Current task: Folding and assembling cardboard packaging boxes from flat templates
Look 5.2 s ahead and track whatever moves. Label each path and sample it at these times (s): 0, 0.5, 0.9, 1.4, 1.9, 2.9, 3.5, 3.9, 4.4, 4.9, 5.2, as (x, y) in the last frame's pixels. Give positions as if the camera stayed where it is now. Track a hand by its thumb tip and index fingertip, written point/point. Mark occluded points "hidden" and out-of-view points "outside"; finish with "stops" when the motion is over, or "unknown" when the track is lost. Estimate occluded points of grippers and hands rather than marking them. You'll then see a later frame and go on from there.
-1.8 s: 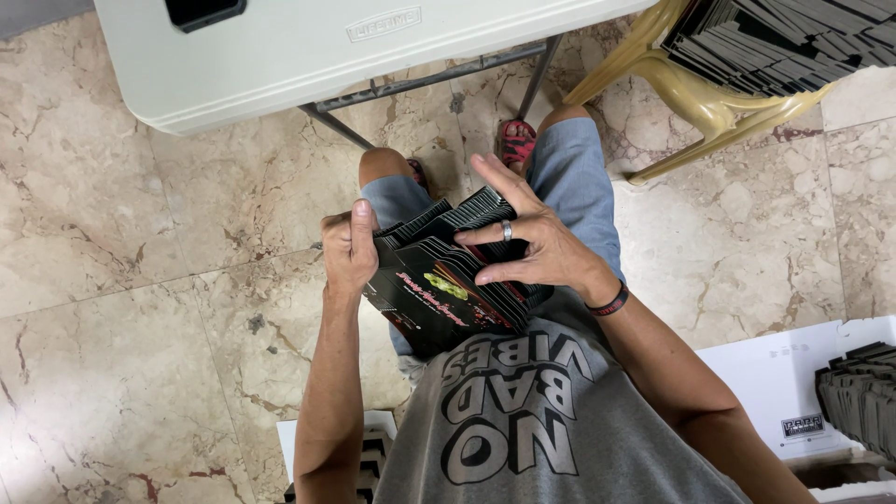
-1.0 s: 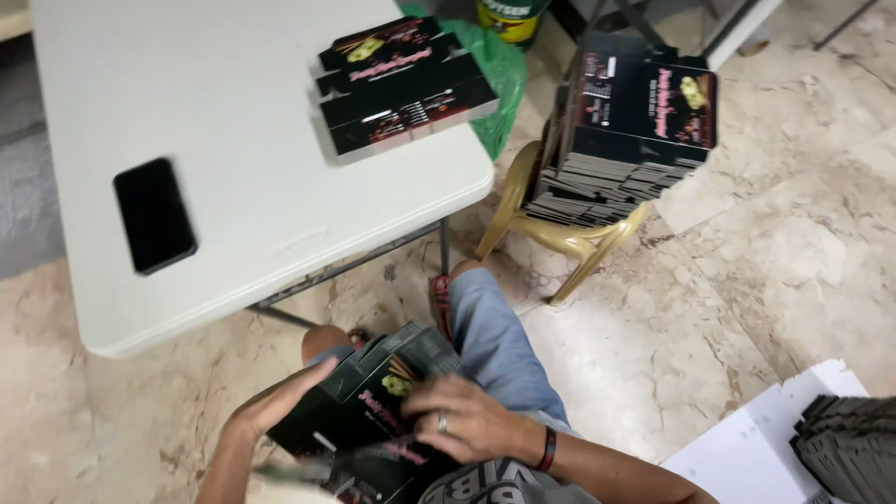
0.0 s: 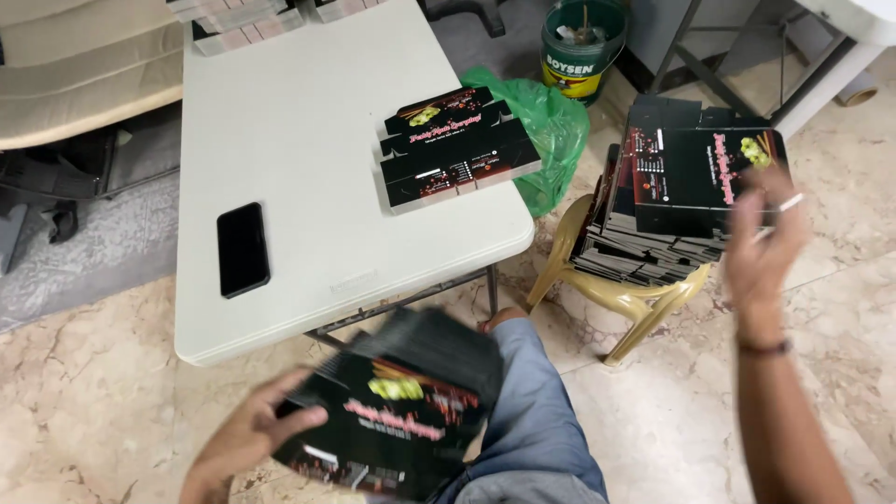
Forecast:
stack of flat black box templates: (392, 406) (391, 189) (396, 194) (402, 199) (428, 115) (441, 137) (430, 156) stops
second stack of flat black box templates: hidden hidden hidden hidden hidden hidden (690, 172) (699, 168) (701, 169) (711, 131) (476, 184)
left hand: (324, 409)/(313, 365) (360, 242)/(331, 217) (370, 255)/(348, 227) (369, 263)/(334, 232) (392, 177)/(361, 145) (411, 210)/(385, 204) (378, 247)/(364, 235) (371, 251)/(366, 242) (368, 252)/(365, 243) (372, 260)/(365, 241) (361, 241)/(289, 191)
right hand: (740, 195)/(745, 175) (486, 227)/(496, 194) (484, 222)/(494, 204) (510, 223)/(509, 188) (532, 132)/(530, 103) (536, 176)/(542, 172) (712, 137)/(741, 137) (734, 190)/(784, 197) (733, 192)/(801, 164) (755, 126)/(765, 132) (532, 174)/(549, 175)

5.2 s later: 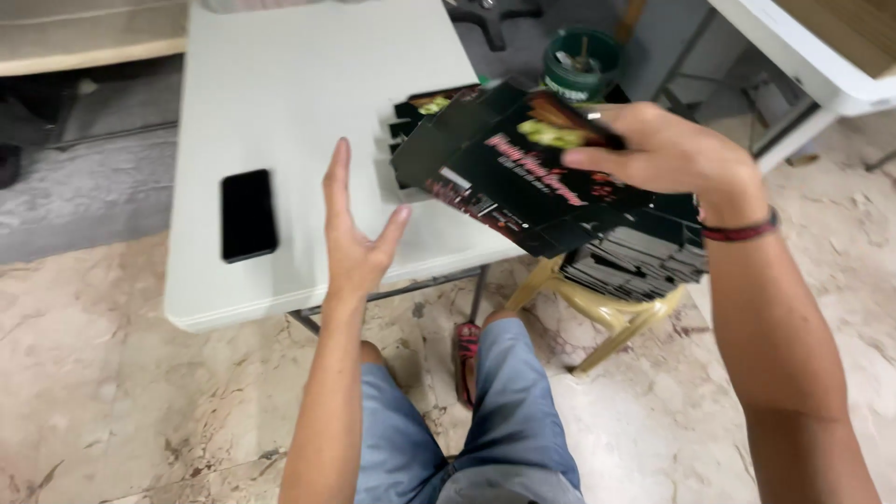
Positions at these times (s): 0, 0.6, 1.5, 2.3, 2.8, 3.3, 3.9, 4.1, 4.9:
second stack of flat black box templates: (518, 165) (441, 171) (452, 288) (395, 322) (399, 356) (404, 364) (416, 370) (434, 379) (483, 395)
left hand: (402, 204)/(342, 145) (385, 200)/(352, 156) (408, 297)/(411, 316) (357, 355)/(349, 347) (348, 371)/(339, 335) (351, 375)/(343, 336) (386, 387)/(379, 368) (362, 402)/(410, 375) (396, 383)/(440, 384)
right hand: (575, 159)/(587, 165) (428, 157)/(457, 125) (490, 275)/(500, 278) (482, 324)/(495, 335) (481, 384)/(507, 390) (483, 380)/(503, 383) (463, 354)/(467, 331) (477, 367)/(488, 374) (547, 375)/(551, 392)

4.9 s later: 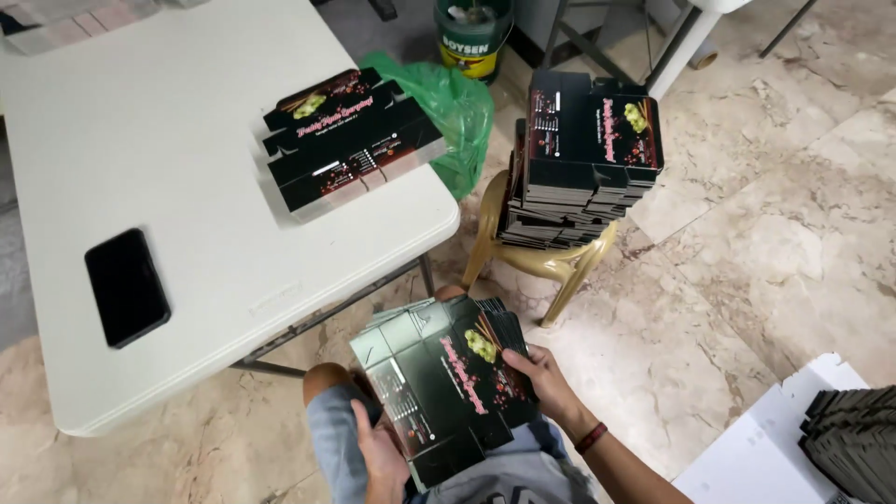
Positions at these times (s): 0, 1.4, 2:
second stack of flat black box templates: (448, 385) (350, 198) (327, 100)
left hand: (356, 402)/(404, 386) (262, 259)/(202, 222) (281, 194)/(251, 162)
right hand: (501, 351)/(509, 366) (412, 188)/(409, 166) (412, 107)/(417, 62)

